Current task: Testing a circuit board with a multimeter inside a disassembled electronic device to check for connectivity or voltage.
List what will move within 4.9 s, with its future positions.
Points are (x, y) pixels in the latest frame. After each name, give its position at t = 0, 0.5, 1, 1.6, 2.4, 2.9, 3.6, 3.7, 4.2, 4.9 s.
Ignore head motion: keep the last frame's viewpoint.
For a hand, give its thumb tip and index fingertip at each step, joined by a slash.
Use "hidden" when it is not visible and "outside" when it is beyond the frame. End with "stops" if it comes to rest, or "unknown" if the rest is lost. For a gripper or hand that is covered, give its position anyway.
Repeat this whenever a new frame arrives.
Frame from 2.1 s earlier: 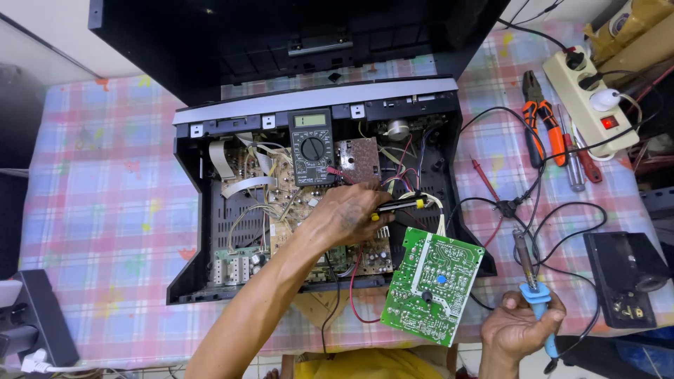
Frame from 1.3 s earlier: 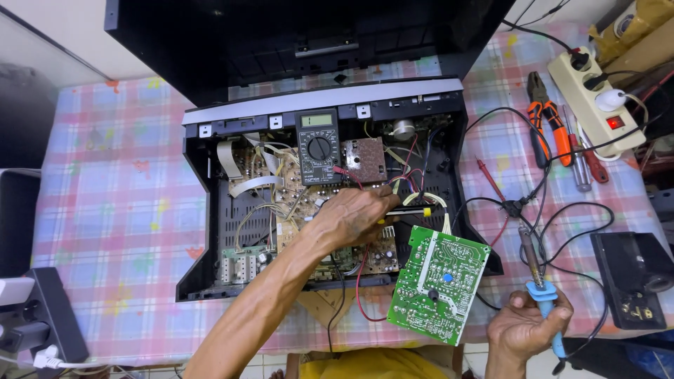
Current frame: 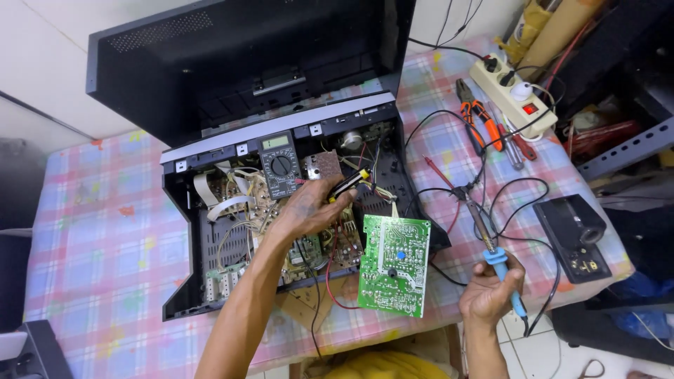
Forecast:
blue-handled soldering iron: (496, 257) (574, 285) (648, 322) (627, 279) (629, 290) stops
black and yellow desoldering pump: (348, 185) (346, 210) (319, 292) (375, 366) outside (312, 350) (340, 342) (344, 347) (327, 354) (298, 355)
red multimeter probe: (437, 172) (437, 172) (437, 172) (437, 172) (437, 172) (437, 172) (461, 182) (462, 184) (465, 193) (442, 324)
left hand: (356, 193)/(346, 178) (348, 228)/(342, 217) (338, 308)/(336, 286) outside/(392, 358) outside/(372, 374) (326, 361)/(313, 340) (349, 356)/(339, 326) (354, 362)/(347, 330) (356, 353)/(355, 351) (332, 355)/(333, 351)
right hand: (520, 273)/(501, 257) (579, 295)/(597, 290) (672, 334)/(665, 323) (650, 284)/(656, 277) (457, 323)/(457, 312) (357, 358)/(356, 333) (367, 349)/(363, 340) (367, 352)/(365, 347) (392, 350)/(404, 331) outside/(384, 355)

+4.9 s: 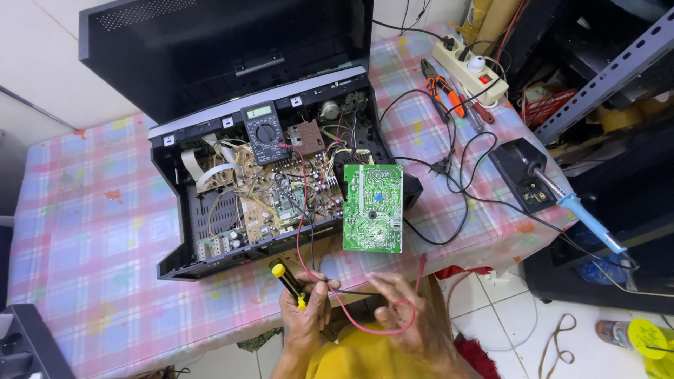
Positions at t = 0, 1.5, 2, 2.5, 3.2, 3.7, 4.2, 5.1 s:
black and yellow desoldering pump: (290, 284) (372, 319) (245, 277) (323, 291) (297, 293) (279, 232) (292, 198) (294, 207)
red multimeter probe: (421, 268) hidden (281, 266) (346, 272) (329, 274) (295, 204) (308, 185) (305, 202)
black multimeter probe: hidden hidden hidden hidden (337, 273) (302, 199) (314, 179) (314, 183)
black power plug with cord: (439, 166) (439, 166) (439, 166) (439, 166) (439, 166) (439, 163) (459, 110) (488, 28)
left hand: (321, 281)/(321, 280) (371, 320)/(359, 335) (269, 293)/(267, 291) (342, 308)/(346, 268) (325, 299)/(332, 258) (297, 226)/(287, 194) (310, 198)/(304, 169) (312, 203)/(305, 181)
right hand: (381, 315)/(368, 281) (350, 342)/(343, 342) (338, 370)/(322, 378) (342, 307)/(359, 315) (385, 248)/(389, 238) (433, 161)/(442, 159) (454, 117)/(462, 110) (483, 31)/(483, 29)

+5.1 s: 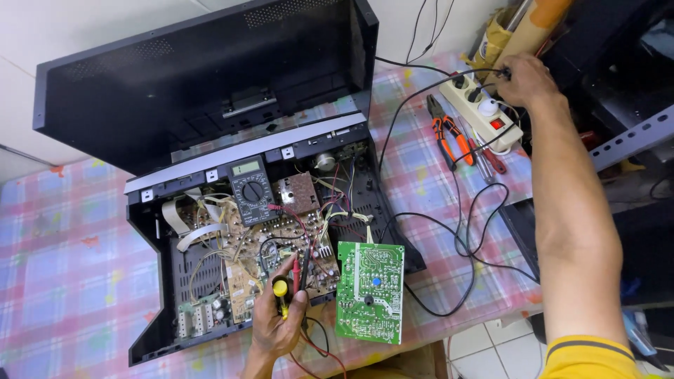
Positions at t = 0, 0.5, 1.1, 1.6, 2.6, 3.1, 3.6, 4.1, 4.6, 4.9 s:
black power plug with cord: (504, 74) (480, 84) (481, 82) (480, 82) (465, 103) (475, 89) (484, 75) (479, 77) (479, 84) (479, 89)
black power plug with cord: (474, 95) (472, 95) (471, 95) (475, 95) (412, 138) stops
right hand: (499, 78)/(498, 74) (463, 96)/(486, 80) (469, 90)/(486, 81) (472, 95)/(492, 87) (446, 76)/(470, 82) (457, 123)/(466, 116) (481, 83)/(480, 71) (479, 88)/(473, 81) (478, 91)/(474, 86) (477, 94)/(475, 87)

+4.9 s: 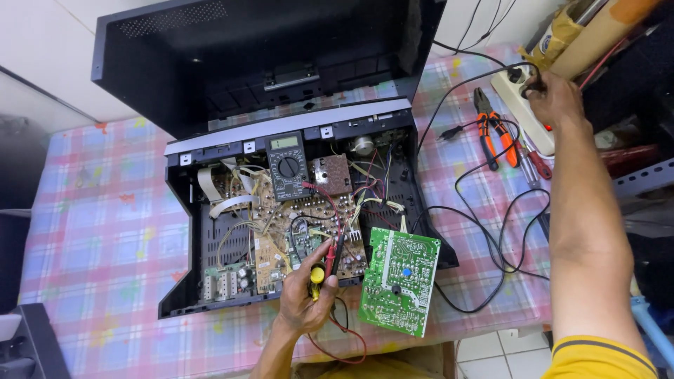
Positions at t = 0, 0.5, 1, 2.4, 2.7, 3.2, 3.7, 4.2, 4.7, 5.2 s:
black and yellow desoldering pump: (316, 283) (320, 288) (323, 303) outside outside (330, 357) (359, 296) (349, 277) stops
red multimeter probe: (331, 258) (334, 265) (336, 273) (403, 372) (363, 349) (356, 333) (383, 291) (371, 283) stops
black multimeter probe: (339, 251) (342, 259) (343, 267) (425, 358) outside (486, 349) (448, 307) (436, 301) (427, 296) (423, 294)
left hand: (335, 280)/(329, 244) (336, 287)/(332, 249) (338, 301)/(334, 269) outside outside/(374, 376) (349, 356)/(351, 339) (383, 300)/(388, 293) (373, 286)/(381, 277) (371, 289)/(379, 281) (372, 290)/(380, 283)
right hand: (531, 91)/(530, 83) (559, 88)/(580, 66) (545, 237)/(545, 229) outside outside (484, 378)/(491, 369) (461, 316)/(460, 309) (438, 305)/(434, 297) (429, 302)/(429, 295) (426, 301)/(425, 294)

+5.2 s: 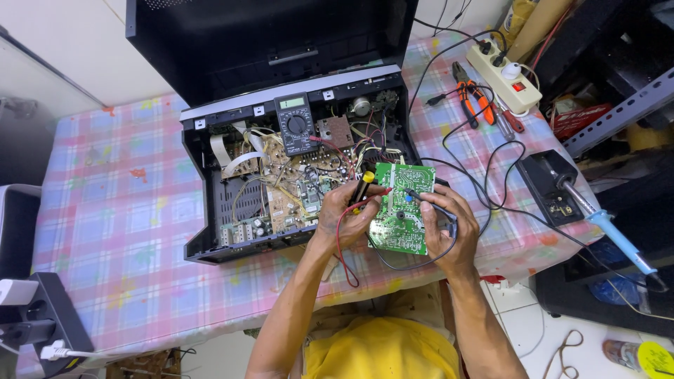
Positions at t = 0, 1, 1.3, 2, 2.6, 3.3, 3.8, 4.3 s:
black and yellow desoldering pump: (362, 191) (361, 192) (362, 193) (362, 192) (358, 190) (345, 189) (345, 196) (335, 193)
red multimeter probe: (379, 194) (378, 195) (379, 195) (378, 195) (376, 194) (357, 194) (347, 214) (342, 197)
black multimeter probe: (422, 199) (422, 201) (422, 202) (422, 202) (422, 200) (376, 215) (349, 208) hidden
left hand: (379, 199)/(386, 192) (377, 199)/(384, 192) (377, 199)/(384, 193) (378, 200)/(384, 193) (376, 199)/(382, 190) (366, 188)/(372, 173) (365, 208)/(361, 205) (358, 196)/(356, 189)
right hand: (425, 204)/(424, 199) (424, 204)/(422, 200) (424, 205)/(422, 201) (423, 205)/(422, 201) (425, 204)/(423, 202) (373, 205)/(368, 199) (355, 204)/(355, 200) (294, 124)/(286, 110)

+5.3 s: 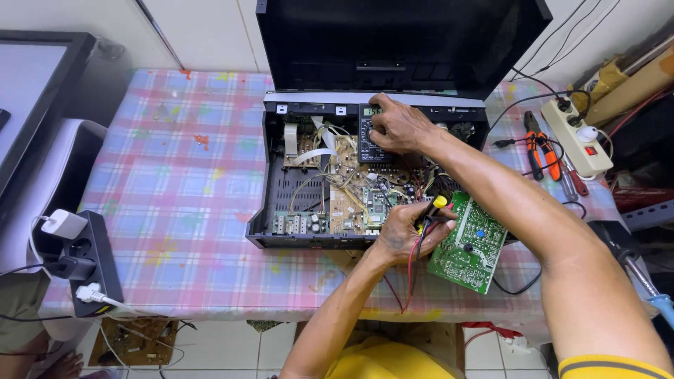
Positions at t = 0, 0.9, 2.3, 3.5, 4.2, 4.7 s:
black and yellow desoldering pump: (430, 214) (435, 221) (441, 217) stops
red multimeter probe: (442, 214) (439, 237) (468, 225) stops
left hand: (453, 222)/(454, 217) (462, 246)/(458, 226) (460, 231)/(471, 222) stops
right hand: (371, 135)/(387, 136) (443, 249)/(464, 222) (518, 251)/(513, 246) (511, 251)/(506, 246) stops

